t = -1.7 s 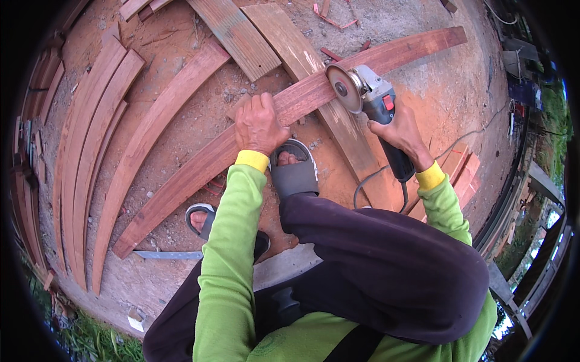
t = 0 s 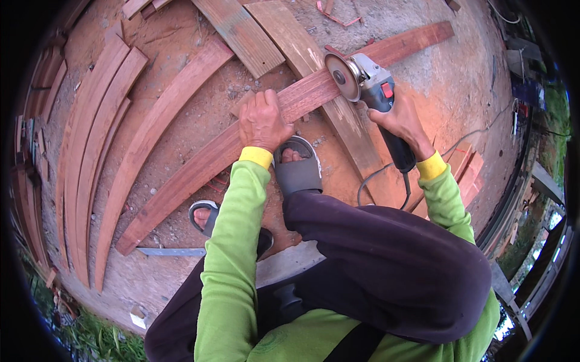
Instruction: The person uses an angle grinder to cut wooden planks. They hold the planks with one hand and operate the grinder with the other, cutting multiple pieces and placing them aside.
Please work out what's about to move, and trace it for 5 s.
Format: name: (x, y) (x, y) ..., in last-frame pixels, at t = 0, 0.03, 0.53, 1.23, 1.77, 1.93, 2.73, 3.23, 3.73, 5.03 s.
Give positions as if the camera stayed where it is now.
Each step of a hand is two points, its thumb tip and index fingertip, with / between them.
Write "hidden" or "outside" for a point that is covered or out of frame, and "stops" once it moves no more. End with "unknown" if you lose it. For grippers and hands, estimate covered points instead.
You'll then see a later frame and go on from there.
angle grinder: (375, 90) (375, 89) (391, 72) (417, 90) (428, 95) (433, 96) (430, 100) (437, 103) (433, 101) (416, 101)
long reddish wooden plank: (230, 147) (230, 147) (229, 146) (249, 123) (229, 145) (229, 145) (229, 145) (229, 145) (229, 145) (257, 116)
medium reddish cut plank: (401, 46) (401, 46) (401, 46) (401, 46) (401, 46) (401, 56) (353, 44) (331, 25) outside outside
left hand: (285, 115)/(273, 102) (284, 116)/(273, 102) (282, 118)/(272, 98) (276, 125)/(262, 96) (331, 93)/(321, 57) (338, 93)/(329, 59) (238, 107)/(226, 82) (218, 103)/(208, 76) (205, 58)/(187, 28) (251, 138)/(238, 112)
right hand: (372, 110)/(382, 94) (372, 109)/(382, 93) (380, 91)/(392, 75) (404, 99)/(415, 93) (416, 101)/(422, 99) (421, 99)/(426, 99) (419, 103)/(424, 103) (426, 104)/(431, 102) (424, 102)/(429, 98) (402, 105)/(412, 100)

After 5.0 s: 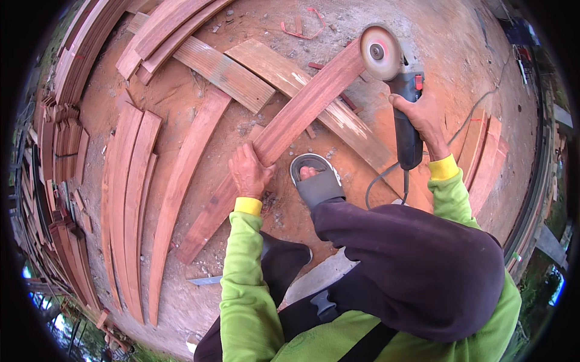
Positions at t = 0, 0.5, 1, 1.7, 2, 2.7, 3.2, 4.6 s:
angle grinder: (406, 88) (396, 90) (389, 96) (386, 107) stops
long reddish wooden plank: (270, 145) (284, 130) stops
left hand: (270, 165)/(252, 146) (288, 147)/(271, 129) stops
right hand: (393, 97)/(403, 88) (386, 105)/(398, 90) (383, 115)/(390, 92) (385, 125)/(394, 105) (384, 127)/(394, 103) (383, 127)/(392, 105) stops

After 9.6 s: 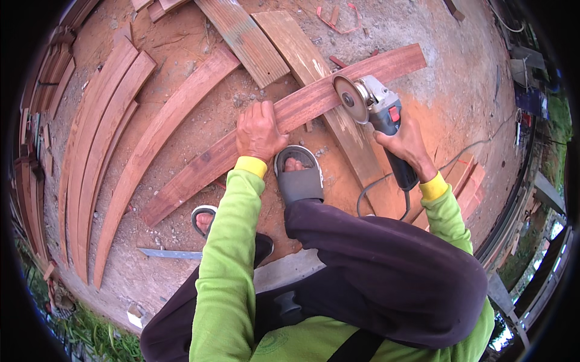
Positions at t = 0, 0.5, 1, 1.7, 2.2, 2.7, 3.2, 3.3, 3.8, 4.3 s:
angle grinder: (383, 115) (383, 112) (384, 110) (383, 110) (383, 110) (381, 102) (382, 104) stops
long reddish wooden plank: (283, 114) (284, 115) (285, 115) (285, 115) (285, 114) (285, 115) (285, 115) (285, 115) (238, 148) (234, 146)

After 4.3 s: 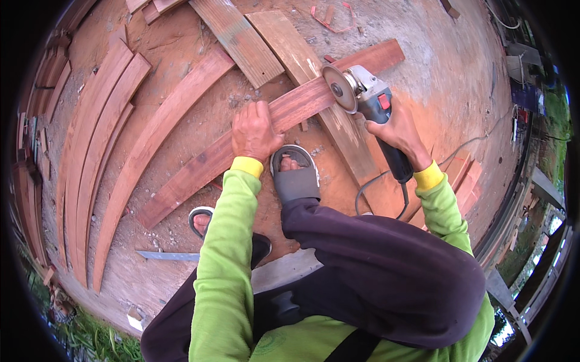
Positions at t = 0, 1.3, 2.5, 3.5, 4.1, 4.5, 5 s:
angle grinder: (373, 103) (423, 110) (429, 110) (417, 108) (424, 41) (425, 24) (401, 35)
long reddish wooden plank: (231, 147) (207, 106) outside stops
short reddish wooden offcut: (376, 59) (376, 59) (367, 63) (223, 100) (135, 315) (211, 315) outside
left hand: (278, 129)/(266, 109) (224, 119)/(203, 87) (330, 97)/(319, 66) (212, 141)/(187, 114) (168, 297)/(155, 304) (243, 310)/(232, 320) outside
right hand: (371, 122)/(381, 105) (412, 115)/(420, 113) (419, 114)/(426, 111) (408, 104)/(416, 98) (416, 51)/(418, 53) (406, 39)/(429, 46) (389, 47)/(406, 45)

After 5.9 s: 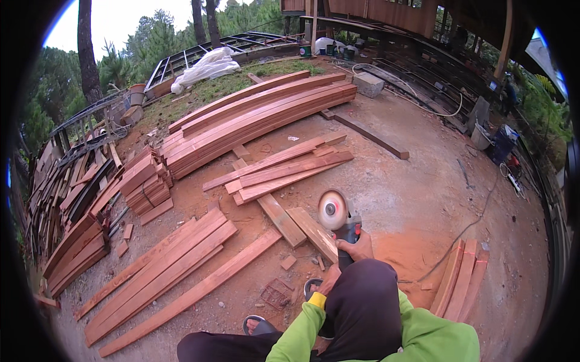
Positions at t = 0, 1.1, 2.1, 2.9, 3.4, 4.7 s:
angle grinder: (346, 232) (332, 234) (356, 230) (371, 231) (380, 235) (375, 234)
long tapered wooden plank: (201, 290) (201, 290) (225, 279) (200, 303) (250, 294) (292, 287)
left hand: (357, 272)/(353, 262) (357, 267)/(346, 254) (251, 266)/(236, 251) (221, 291)/(211, 276) (271, 279)/(261, 259) (291, 279)/(284, 264)
right hand: (336, 242)/(344, 234) (324, 251)/(339, 238) (346, 240)/(352, 235) (362, 238)/(365, 240) (372, 237)/(373, 242) (367, 237)/(374, 236)

